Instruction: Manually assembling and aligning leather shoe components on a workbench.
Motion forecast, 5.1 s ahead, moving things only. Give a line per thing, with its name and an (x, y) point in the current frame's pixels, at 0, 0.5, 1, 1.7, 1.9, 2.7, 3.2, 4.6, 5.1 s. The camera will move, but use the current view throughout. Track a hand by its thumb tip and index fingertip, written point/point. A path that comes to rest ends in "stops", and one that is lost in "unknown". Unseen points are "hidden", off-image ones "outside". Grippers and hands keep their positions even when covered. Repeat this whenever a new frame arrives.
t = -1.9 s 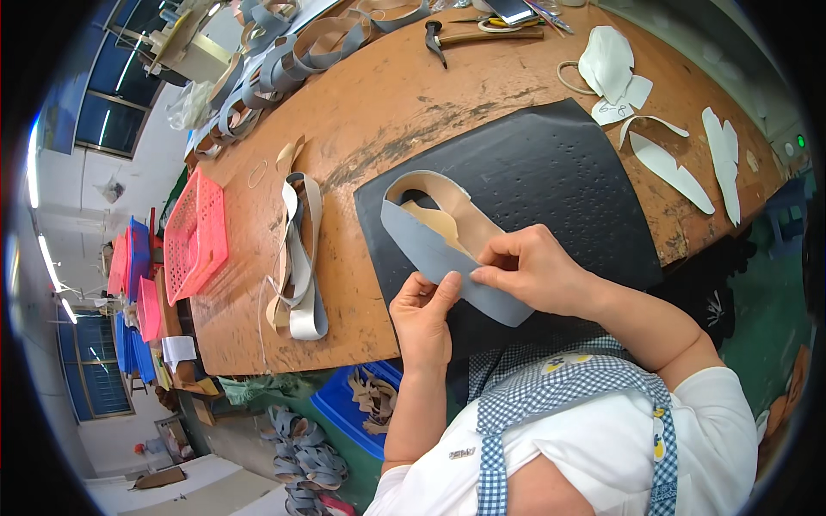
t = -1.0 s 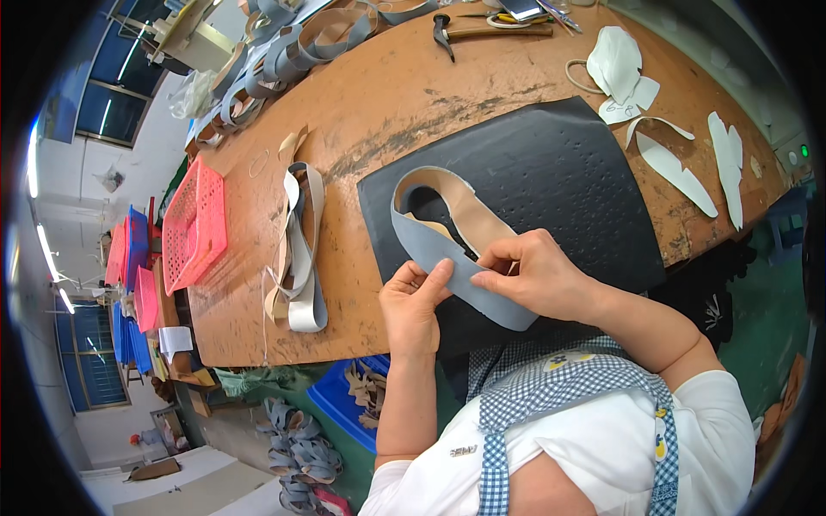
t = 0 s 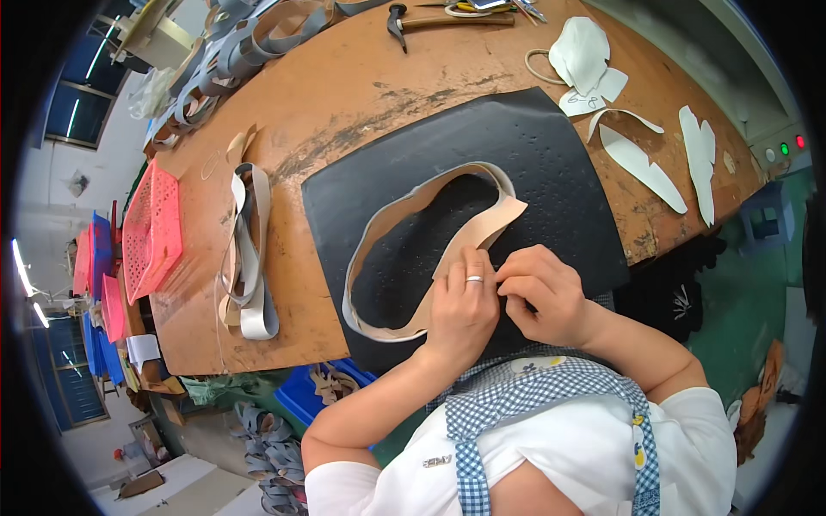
gray leather shoe upper loop with tan lining: (439, 258) (418, 267) (408, 281) (418, 287) (418, 284) (433, 276) (432, 273) (436, 255) (434, 256)
left hand: (481, 283)/(478, 252) (436, 286)/(410, 258) (451, 319)/(437, 296) (460, 316)/(448, 285) (462, 310)/(449, 278) (478, 306)/(455, 265) (483, 305)/(457, 262) (518, 292)/(496, 233) (515, 292)/(494, 230)
right hand: (507, 289)/(505, 284) (476, 269)/(461, 251) (458, 288)/(447, 256) (464, 256)/(463, 237) (469, 249)/(469, 240) (486, 239)/(493, 235) (486, 239)/(495, 235) (514, 210)/(525, 213) (514, 219)/(523, 219)

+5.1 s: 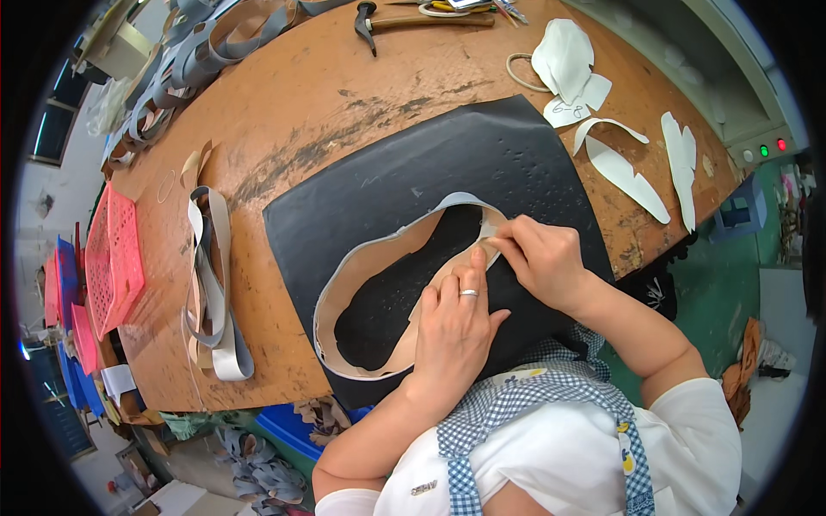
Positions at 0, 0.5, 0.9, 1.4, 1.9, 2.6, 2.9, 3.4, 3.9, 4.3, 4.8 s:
gray leather shoe upper loop with tan lining: (413, 284) (411, 288) (417, 289) (419, 289) (417, 289) (406, 282) (384, 291) (437, 209) (432, 219) (434, 219) (428, 251)
left hand: (500, 315)/(477, 254) (485, 270)/(479, 242) (455, 291)/(453, 278) (466, 307)/(467, 265) (473, 305)/(480, 254) (480, 290)/(469, 243) (437, 302)/(437, 257) (429, 316)/(435, 276) (441, 328)/(456, 293) (451, 332)/(459, 306) (439, 339)/(450, 297)
right hand: (498, 241)/(509, 240) (503, 257)/(498, 246) (494, 278)/(489, 248) (500, 239)/(507, 233) (497, 238)/(506, 237) (392, 185)/(400, 173) (386, 230)/(391, 197) (506, 193)/(519, 164) (500, 298)/(488, 289) (488, 286)/(487, 281) (503, 246)/(498, 239)

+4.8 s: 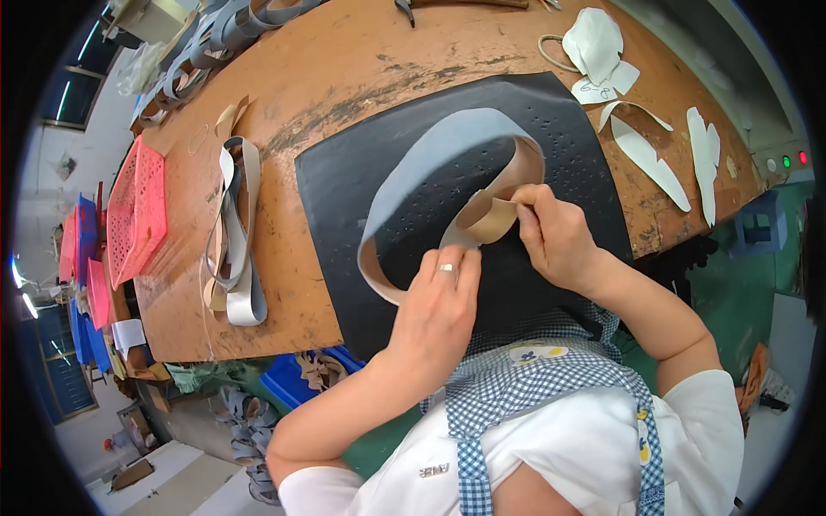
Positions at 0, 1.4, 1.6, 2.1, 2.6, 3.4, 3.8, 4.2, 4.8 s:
gray leather shoe upper loop with tan lining: (452, 204) (487, 186) (486, 180) (486, 178) (487, 187) (483, 189) (482, 190) (482, 191) (471, 199)
left hand: (455, 294)/(469, 251) (467, 230)/(479, 213) (476, 228)/(478, 210) (474, 167)/(482, 213) (484, 206)/(472, 217) (470, 213)/(461, 222) (465, 214)/(455, 225) (464, 216)/(451, 227) (448, 247)/(440, 258)
right hand: (524, 205)/(520, 198) (547, 155)/(533, 152) (550, 146)/(541, 152) (512, 238)/(510, 212) (525, 239)/(502, 217) (505, 256)/(496, 201) (505, 257)/(495, 201) (496, 263)/(487, 207) (494, 269)/(485, 211)

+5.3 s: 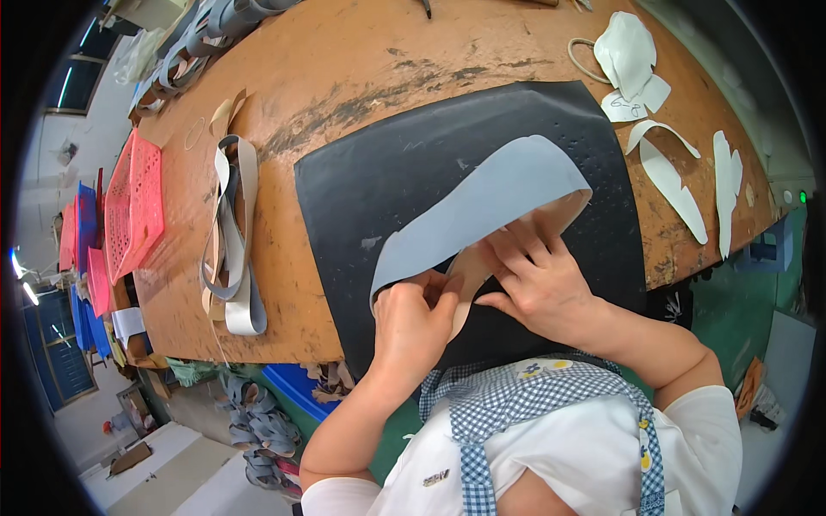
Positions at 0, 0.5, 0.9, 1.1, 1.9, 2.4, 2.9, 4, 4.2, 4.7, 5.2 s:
gray leather shoe upper loop with tan lining: (480, 222) (472, 232) (460, 241) (458, 242) (456, 247) (460, 247) (463, 246) (443, 230) (447, 220) (444, 213) (447, 221)
left hand: (454, 282)/(445, 288) (450, 280)/(445, 281) (446, 311)/(440, 313) (440, 314)/(438, 321) (436, 323)/(436, 333) (437, 325)/(437, 336) (433, 340)/(423, 347) (420, 333)/(424, 323) (409, 303)/(412, 300) (400, 295)/(393, 292) (403, 179)/(372, 141)
right hand: (492, 302)/(488, 247) (491, 316)/(475, 264) (486, 320)/(472, 266) (486, 324)/(472, 270) (476, 338)/(459, 287) (478, 349)/(454, 303) (480, 361)/(441, 315) (482, 334)/(458, 319) (478, 296)/(459, 275) (456, 286)/(459, 268) (474, 142)/(473, 110)

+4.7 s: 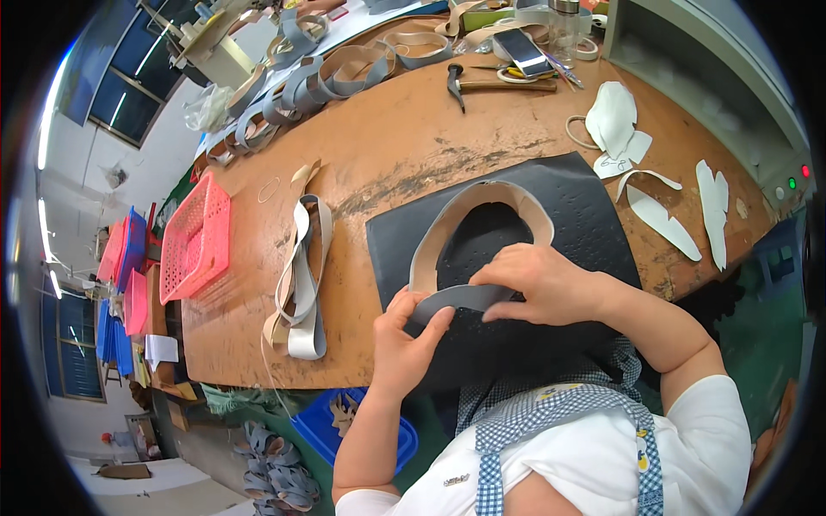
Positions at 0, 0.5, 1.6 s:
gray leather shoe upper loop with tan lining: (480, 252) (482, 268) (488, 315)
left hand: (448, 313)/(443, 313) (449, 236)/(427, 207) (460, 265)/(455, 268)
right hand: (490, 303)/(491, 290) (499, 207)/(498, 183) (501, 250)/(501, 247)

